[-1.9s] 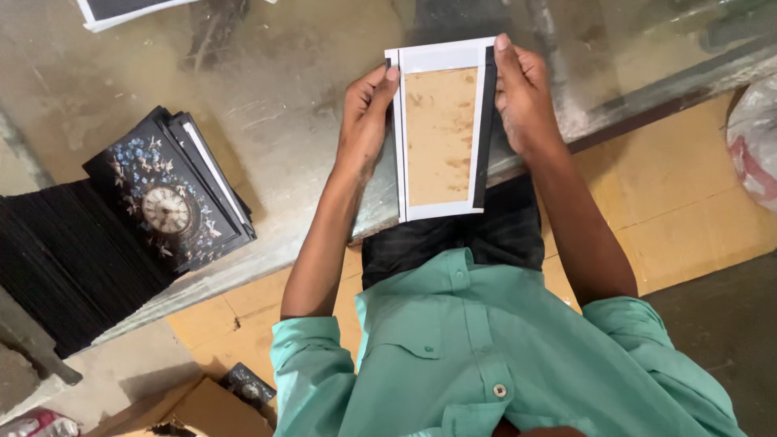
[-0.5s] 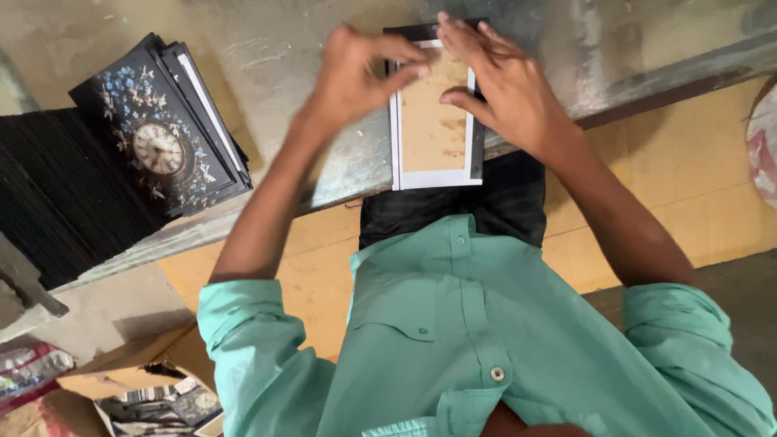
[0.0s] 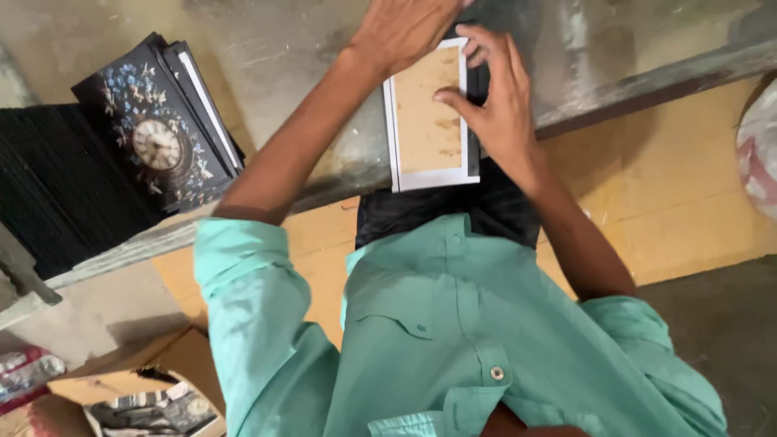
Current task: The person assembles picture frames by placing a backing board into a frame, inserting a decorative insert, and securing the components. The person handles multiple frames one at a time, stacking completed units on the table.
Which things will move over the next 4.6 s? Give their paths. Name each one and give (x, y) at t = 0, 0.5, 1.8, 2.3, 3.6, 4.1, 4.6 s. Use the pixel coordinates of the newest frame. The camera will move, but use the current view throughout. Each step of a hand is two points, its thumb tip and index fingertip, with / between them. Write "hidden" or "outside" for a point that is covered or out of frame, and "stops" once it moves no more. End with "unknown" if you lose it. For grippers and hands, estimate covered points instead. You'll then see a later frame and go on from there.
cardboard panel wrapped in black clock-print paper: (432, 112) (424, 113) (467, 116) (451, 122) (422, 117) (422, 114) (410, 120)
left hand: (458, 19)/(457, 3) outside (394, 71)/(424, 83) (409, 73)/(425, 59) (393, 52)/(397, 49) unknown
right hand: (436, 100)/(466, 32) (422, 134)/(529, 31) (536, 46)/(530, 42) (504, 63)/(531, 38) (436, 98)/(428, 44) (441, 98)/(464, 57) (409, 166)/(504, 56)

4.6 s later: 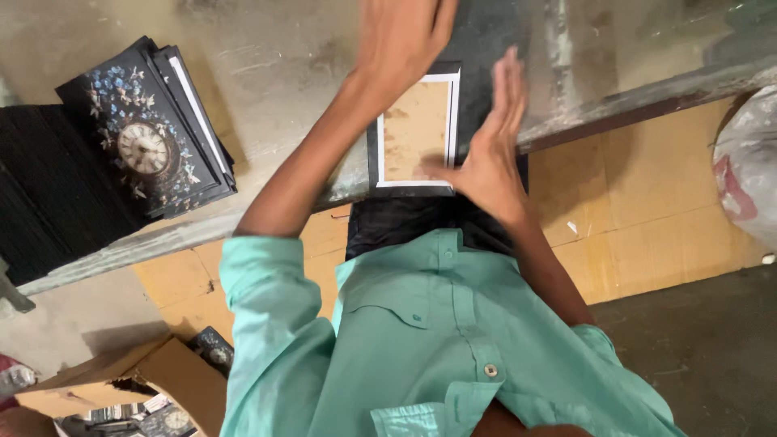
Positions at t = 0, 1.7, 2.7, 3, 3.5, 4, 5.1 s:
cardboard panel wrapped in black clock-print paper: (415, 129) (105, 130) stops
cardboard panel wrapped in black clock-print paper: hidden hidden (401, 92) (404, 101) (406, 100) (396, 105) (435, 93)
right hand: (413, 168)/(504, 69) (443, 138)/(442, 112) (441, 63)/(445, 52) (422, 92)/(419, 59) (418, 133)/(460, 56) (380, 142)/(449, 48) (479, 73)/(472, 58)

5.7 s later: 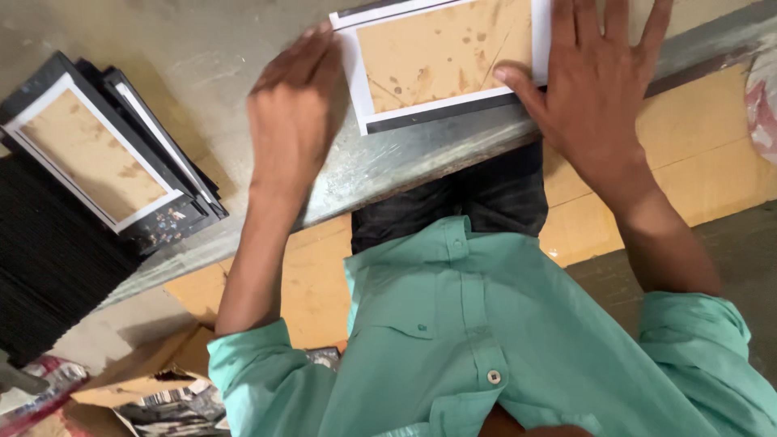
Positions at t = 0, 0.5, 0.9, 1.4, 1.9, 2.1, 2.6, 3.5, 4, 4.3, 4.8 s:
cardboard panel wrapped in black clock-print paper: (449, 53) (454, 66) (467, 74) (464, 88) (465, 82) (460, 89) (458, 85) (447, 92) (440, 92) (439, 81) (438, 83)
left hand: (332, 60)/(341, 38) (423, 5)/(395, 19) (437, 31)/(415, 26) (434, 37)/(415, 48) (428, 34)/(405, 58) (437, 50)/(425, 74) (430, 54)/(406, 37) outside/(409, 21) outside outside/(402, 20) outside
right hand: (504, 77)/outside (434, 112)/(514, 10) (461, 94)/(607, 13) (455, 102)/(597, 13) (450, 99)/(586, 21) (450, 103)/(584, 22) (507, 112)/(561, 53) outside outside outside outside

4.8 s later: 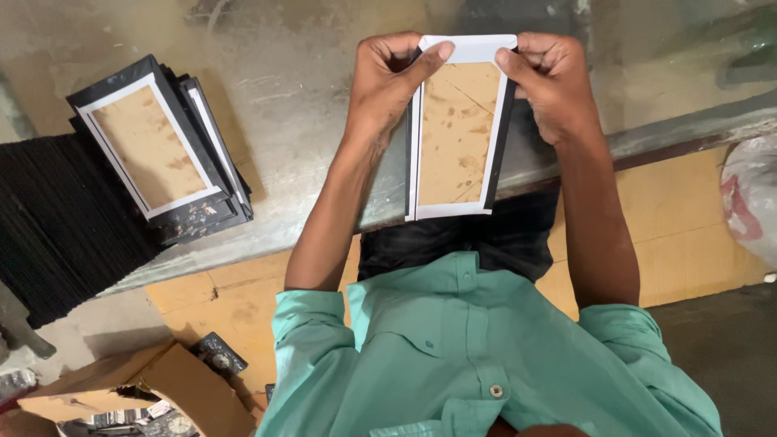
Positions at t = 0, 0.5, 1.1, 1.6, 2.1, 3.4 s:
cardboard panel wrapped in black clock-print paper: (459, 127) (461, 139) (460, 151) (455, 146) (445, 143) (503, 124)
left hand: (450, 47)/(453, 61) (417, 76)/(430, 58) (442, 105)/(437, 88) unknown
right hand: (497, 55)/(489, 57) (495, 82)/(496, 64) (462, 149)/(464, 87) (453, 136)/(492, 74) (441, 156)/(544, 76) (584, 77)/(562, 86)

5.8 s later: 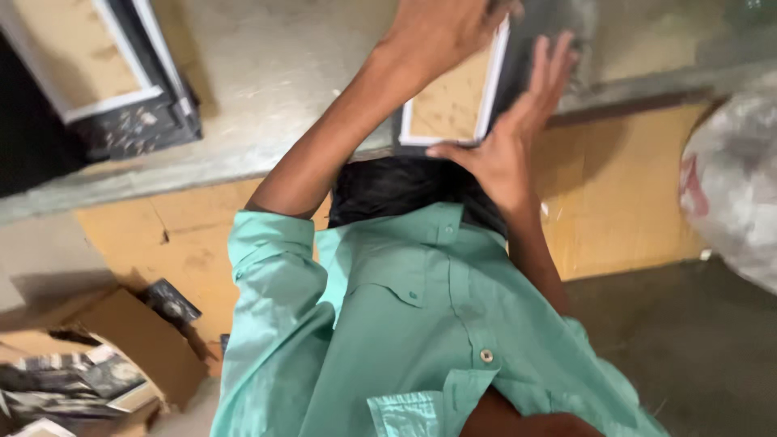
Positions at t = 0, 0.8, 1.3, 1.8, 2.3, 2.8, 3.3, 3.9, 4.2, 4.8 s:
cardboard panel wrapped in black clock-print paper: (455, 79) (96, 81) (112, 73) stops
cardboard panel wrapped in black clock-print paper: hidden hidden hidden hidden (466, 130) (489, 33) (480, 51) (475, 57) (476, 53) (468, 56)
left hand: (501, 20)/(486, 4) (186, 9)/outside unknown
right hand: (424, 152)/(546, 57) (496, 90)/(562, 49) (504, 99)/(539, 68) (507, 103)/(583, 48) (541, 145)/(538, 124) (557, 7)/outside (483, 59)/(508, 1) (434, 104)/(489, 24) (444, 127)/(478, 59) (459, 97)/(612, 42)

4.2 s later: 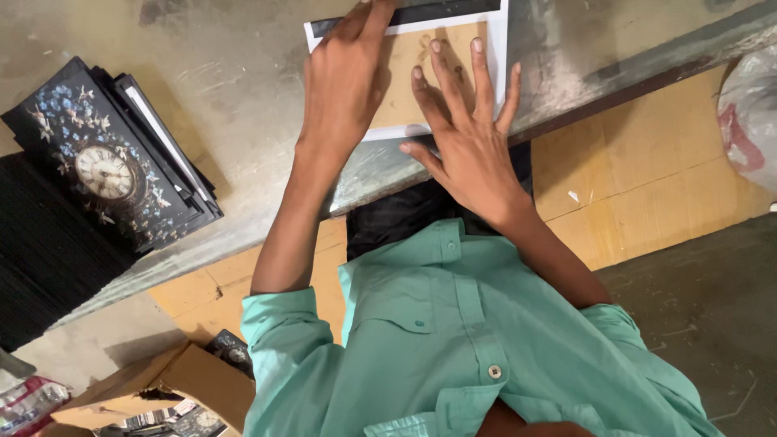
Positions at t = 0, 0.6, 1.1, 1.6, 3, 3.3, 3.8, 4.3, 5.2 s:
cardboard panel wrapped in black clock-print paper: (410, 73) (401, 79) (461, 141) (447, 76) (439, 80) (433, 82) (425, 81) (423, 81) (418, 83)
left hand: (366, 63)/outside (405, 17)/(361, 52) (375, 99)/outside (399, 70)/(426, 33) (402, 46)/(378, 5) (415, 50)/(375, 73) (382, 33)/(397, 30) outside/(382, 1) outside
right hand: (402, 147)/(416, 77) (407, 116)/(537, 30) (498, 128)/(496, 110) (494, 62)/(488, 27) (418, 128)/(507, 23) (447, 108)/(591, 25) outside outside outside

